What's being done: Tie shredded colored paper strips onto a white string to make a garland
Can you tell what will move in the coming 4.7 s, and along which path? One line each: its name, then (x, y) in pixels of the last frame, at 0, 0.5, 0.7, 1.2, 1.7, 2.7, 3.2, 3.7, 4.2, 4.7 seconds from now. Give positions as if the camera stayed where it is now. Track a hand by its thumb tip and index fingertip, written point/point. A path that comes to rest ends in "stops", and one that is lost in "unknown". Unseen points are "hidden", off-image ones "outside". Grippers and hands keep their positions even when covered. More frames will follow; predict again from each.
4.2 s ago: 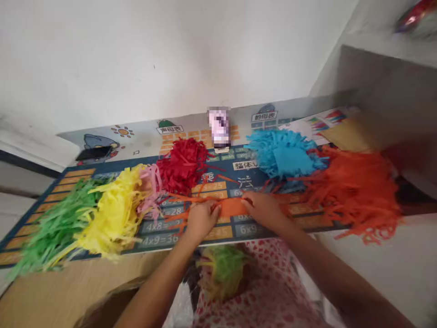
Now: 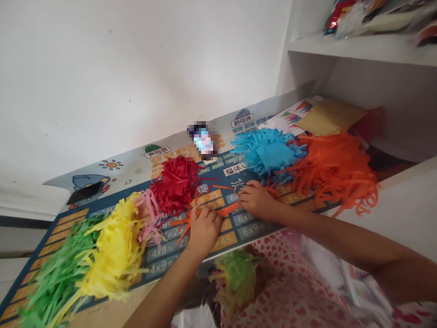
orange fringed paper tassel: (229, 209) (230, 210) (231, 210) (232, 209) (230, 208) (233, 212) (234, 212) (231, 209) (248, 257) (237, 254)
left hand: (221, 215)/(220, 218) (217, 217)/(217, 220) (217, 217)/(216, 223) (222, 219)/(225, 216) (227, 211)/(228, 213) (221, 218)/(221, 221) (228, 221)/(234, 218) (230, 215)/(231, 214) (222, 232)/(227, 231) (222, 229)/(227, 227)
right hand: (238, 203)/(240, 207) (242, 202)/(245, 203) (243, 202)/(247, 203) (240, 204)/(241, 206) (234, 207)/(236, 208) (245, 204)/(248, 204) (240, 207)/(242, 209) (233, 212)/(238, 214) (224, 232)/(231, 236) (223, 216)/(226, 218)

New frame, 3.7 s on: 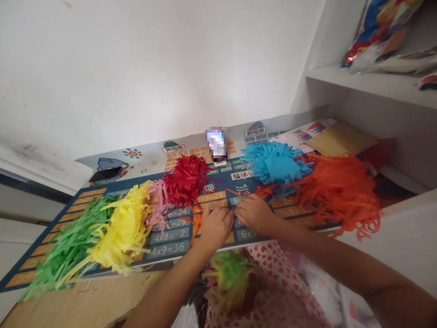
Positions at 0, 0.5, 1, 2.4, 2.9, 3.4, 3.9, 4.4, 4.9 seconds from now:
orange fringed paper tassel: (234, 210) (245, 249) (236, 246) (223, 248) (208, 220) (215, 228) (216, 229) (217, 230) (220, 227)
left hand: (232, 215)/(234, 215) (226, 223)/(230, 224) (225, 223)/(230, 221) (222, 219)/(220, 221) (207, 186)/(207, 190) (222, 194)/(222, 199) (220, 191)/(221, 197) (220, 192)/(220, 196) (224, 194)/(225, 196)
right hand: (236, 213)/(239, 216) (228, 223)/(232, 229) (228, 211)/(230, 214) (217, 211)/(220, 216) (223, 153)/(229, 140) (225, 146)/(227, 150) (240, 169)/(242, 168) (239, 168)/(239, 169) (228, 194)/(228, 189)

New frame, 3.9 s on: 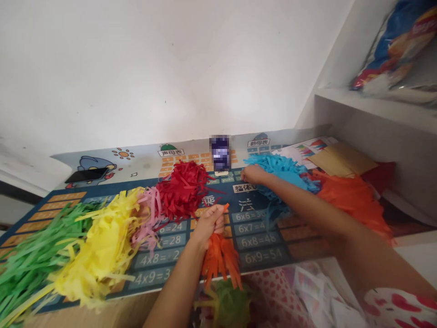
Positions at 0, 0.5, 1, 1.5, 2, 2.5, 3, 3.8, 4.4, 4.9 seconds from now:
orange fringed paper tassel: (220, 253) (220, 254) (223, 250) (223, 249) (223, 249) (226, 249) (225, 248) (233, 257) (234, 274) (237, 277)
left hand: (226, 207)/(225, 212) (226, 208)/(224, 212) (228, 209)/(229, 211) (229, 210)/(231, 213) (230, 211)/(234, 214) (230, 212)/(233, 216) (230, 211)/(231, 217) (233, 223)/(229, 226) (232, 235)/(228, 238) (233, 238)/(230, 240)
right hand: (243, 180)/(245, 179) (243, 179)/(242, 180) (234, 209)/(232, 203) (235, 209)/(235, 207) (235, 211)/(233, 209) (235, 212)/(233, 212) (235, 209)/(234, 210) (235, 226)/(231, 221) (234, 232)/(230, 240) (236, 236)/(232, 243)

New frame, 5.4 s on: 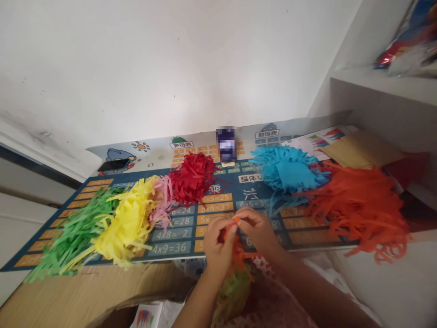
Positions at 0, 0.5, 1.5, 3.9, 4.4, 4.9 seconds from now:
orange fringed paper tassel: (237, 250) (237, 252) (218, 295) (242, 315) (243, 284) (236, 278)
white string: hidden hidden hidden hidden (243, 244) (232, 247)
left hand: (233, 226)/(235, 225) (235, 228)/(237, 231) (230, 267)/(225, 274) (278, 280)/(282, 288) (237, 254)/(234, 251) (226, 250)/(225, 250)
right hand: (238, 221)/(234, 223) (241, 223)/(236, 226) (284, 285)/(282, 284) unknown

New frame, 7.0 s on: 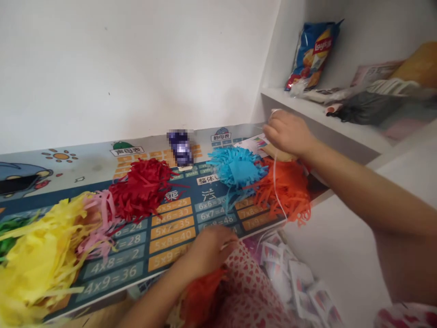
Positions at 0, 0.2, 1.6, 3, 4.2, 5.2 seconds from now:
white string: (275, 173) (273, 179) (277, 189) stops
blue fringed paper sheet: (242, 170) (242, 170) (242, 171) (183, 233) (197, 224) (205, 223)
left hand: (234, 242)/(238, 246) (231, 190)/(234, 189) (244, 175)/(246, 173) unknown
right hand: (267, 127)/(266, 131) (265, 135)/(264, 138) (248, 167)/(250, 170) (204, 256)/(201, 255) (185, 275)/(182, 270) (217, 221)/(218, 225)

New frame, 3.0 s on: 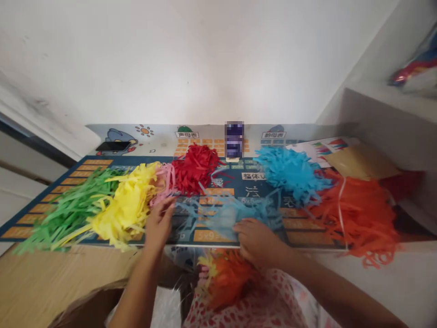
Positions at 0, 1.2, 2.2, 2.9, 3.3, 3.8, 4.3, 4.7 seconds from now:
blue fringed paper sheet: (224, 217) (241, 213) (246, 214) (245, 212) (245, 212) (247, 211) (247, 209) (242, 208)
right hand: (242, 245)/(239, 243) (225, 254)/(221, 249) (258, 217)/(258, 221) (257, 209)/(260, 213) (256, 209)/(259, 213) (256, 220)/(254, 221) (262, 214)/(257, 215) (256, 219)/(249, 216)

